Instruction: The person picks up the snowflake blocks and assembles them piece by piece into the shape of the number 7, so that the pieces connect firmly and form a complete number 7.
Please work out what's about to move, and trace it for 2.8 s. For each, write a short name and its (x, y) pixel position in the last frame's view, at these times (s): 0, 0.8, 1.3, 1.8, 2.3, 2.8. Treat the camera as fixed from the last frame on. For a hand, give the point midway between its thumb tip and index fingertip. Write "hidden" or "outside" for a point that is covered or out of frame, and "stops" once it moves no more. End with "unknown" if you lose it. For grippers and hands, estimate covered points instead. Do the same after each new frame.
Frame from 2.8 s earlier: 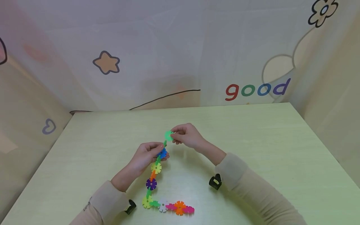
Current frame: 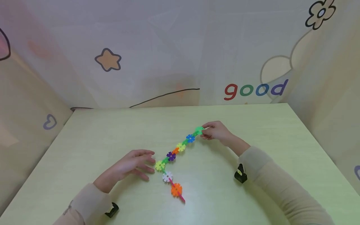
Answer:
chain of colorful snowflake blocks: (171, 156) (179, 152) (182, 148) (185, 149) stops
left hand: (158, 153) (165, 142) (169, 130) (167, 127) (148, 149) (152, 150)
right hand: (202, 128) (219, 145) (224, 168) (221, 170) (200, 148) (200, 156)

